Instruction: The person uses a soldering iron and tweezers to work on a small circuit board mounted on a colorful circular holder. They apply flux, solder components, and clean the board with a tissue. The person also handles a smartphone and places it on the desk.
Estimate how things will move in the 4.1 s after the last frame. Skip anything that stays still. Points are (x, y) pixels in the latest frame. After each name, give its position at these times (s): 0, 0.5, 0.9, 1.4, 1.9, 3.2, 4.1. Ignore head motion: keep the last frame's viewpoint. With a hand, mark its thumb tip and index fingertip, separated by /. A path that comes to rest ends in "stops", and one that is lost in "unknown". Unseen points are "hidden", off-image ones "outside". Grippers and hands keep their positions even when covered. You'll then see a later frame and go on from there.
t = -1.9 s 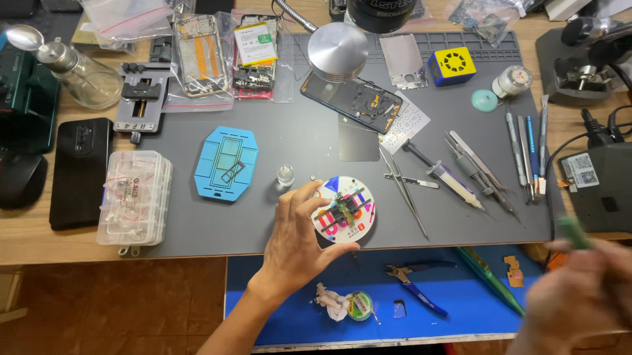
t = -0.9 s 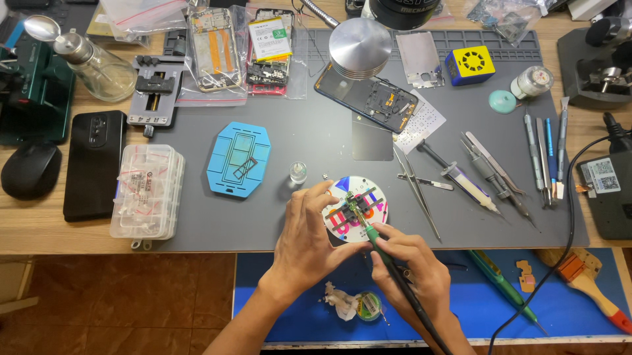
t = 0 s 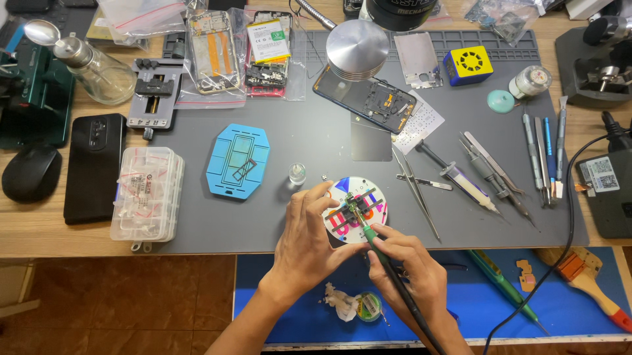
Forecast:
colorful round holder with circuit board: (355, 210) (354, 210) (354, 209) (355, 209) (356, 210) (334, 93) (337, 90)
green and black soldering iron: (383, 256) (383, 255) (383, 255) (383, 256) (384, 256) (421, 99) (414, 107)
left hand: (367, 243)/(335, 204) (366, 243)/(335, 204) (367, 243)/(334, 206) (366, 243)/(335, 206) (367, 243)/(334, 207) (336, 135)/(306, 92) (320, 127)/(315, 46)
right hand: (370, 254)/(376, 247) (371, 256)/(376, 245) (371, 254)/(376, 243) (370, 256)/(376, 245) (372, 256)/(376, 244) (413, 90)/(405, 81) (395, 105)/(393, 100)

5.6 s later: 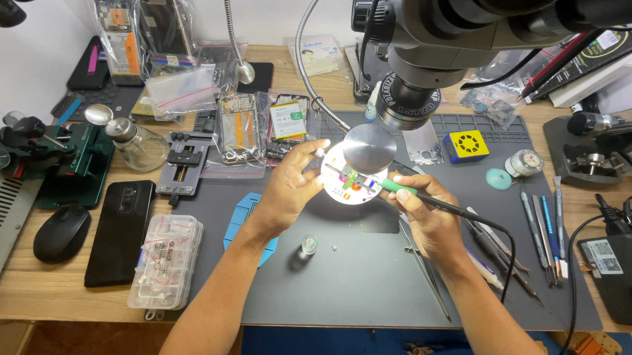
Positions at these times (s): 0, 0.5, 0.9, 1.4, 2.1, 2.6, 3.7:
green and black soldering iron: (415, 194) (415, 195) (415, 194) (415, 193) (412, 194) (415, 194) (428, 196)
right hand: (398, 191)/(395, 180) (396, 190)/(394, 180) (394, 190)/(392, 180) (396, 189)/(394, 178) (394, 192)/(392, 181) (395, 190)/(391, 179) (419, 197)/(415, 188)

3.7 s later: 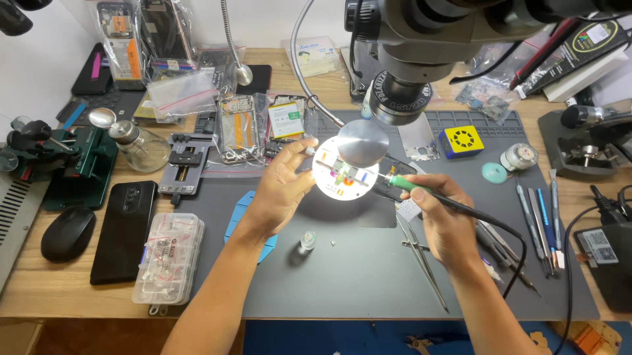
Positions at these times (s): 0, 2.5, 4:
colorful round holder with circuit board: (345, 170) (375, 286) (371, 284)
left hand: (314, 177)/(313, 143) (312, 320)/(315, 317) (382, 321)/(347, 258)
right hand: (413, 191)/(409, 182) (609, 322)/(587, 313) (529, 288)/(468, 300)

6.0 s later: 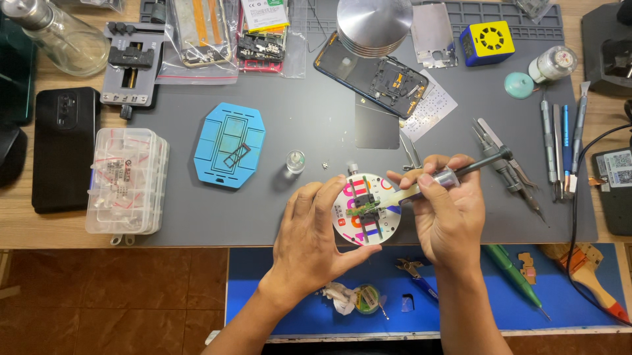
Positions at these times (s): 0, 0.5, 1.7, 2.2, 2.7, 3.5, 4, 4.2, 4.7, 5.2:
colorful round holder with circuit board: (365, 209) (366, 209) (365, 209) (365, 209) (365, 209) (358, 198) stops
flux syringe with purple label: (443, 180) (444, 179) (445, 180) (443, 180) (457, 182) (484, 197) stops
green solder wick spool: (366, 299) (366, 299) (366, 299) (366, 299) (366, 299) (366, 299) (366, 299) (369, 302) (341, 290) (337, 291)
blue-handled wire cutters: (419, 277) (419, 277) (419, 277) (419, 277) (419, 277) (419, 277) (419, 277) (419, 277) (422, 281) (396, 309)
left hand: (377, 247)/(340, 181) (377, 248)/(340, 182) (378, 248)/(340, 182) (377, 249)/(340, 182) (377, 248)/(341, 183) (349, 275)/(353, 274) (354, 305)/(352, 274) (372, 312)/(370, 273) (355, 288)/(354, 277) (352, 284)/(354, 280)
right hand: (424, 178)/(449, 166) (426, 178)/(450, 167) (429, 179)/(454, 168) (425, 181)/(451, 169) (438, 183)/(466, 173) (474, 206)/(477, 195) (376, 311)/(386, 287) (371, 304)/(379, 296) (420, 292)/(438, 256) (400, 319)/(374, 297)

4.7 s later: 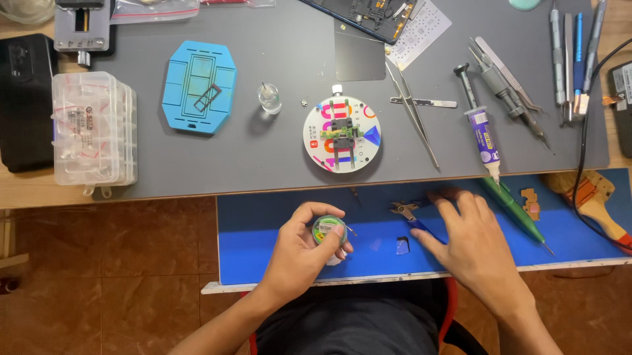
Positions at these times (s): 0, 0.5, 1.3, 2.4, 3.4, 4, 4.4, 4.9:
green solder wick spool: (329, 231) (323, 231) (325, 241) (322, 242) (327, 247) (327, 244) (327, 254) (322, 252)
blue-handled wire cutters: (415, 219) (381, 241) (365, 242) (371, 235) (423, 217) stops
left hand: (342, 227)/(342, 217) (338, 222)/(340, 219) (341, 227)/(343, 230) (343, 234)/(340, 236) (341, 244)/(343, 229) (348, 244)/(353, 241) (343, 248)/(346, 239) (341, 244)/(341, 245)
right hand: (415, 232)/(434, 195) (390, 254)/(364, 237) (364, 252)/(353, 228) (376, 246)/(359, 232) (351, 234)/(353, 244) (362, 234)/(368, 240) (362, 229)/(363, 241) (356, 238)/(362, 239)

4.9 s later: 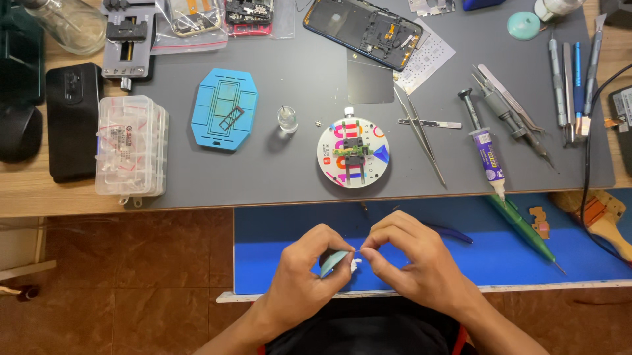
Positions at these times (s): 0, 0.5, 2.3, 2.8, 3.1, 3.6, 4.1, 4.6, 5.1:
green and black soldering iron: hidden hidden outside outside outside (546, 197) (418, 189) (430, 171) (403, 167)
green solder wick spool: (333, 262) (323, 241) hidden hidden hidden (356, 204) (354, 179) (359, 184) (372, 209)
left hand: (350, 255)/(351, 256) (344, 240)/(333, 223) unknown
right hand: (364, 250)/(370, 251) (440, 214)/(437, 223) outside outside outside (546, 190)/(532, 173) (409, 192)/(412, 176) (404, 181)/(407, 170) (370, 181)/(382, 171)

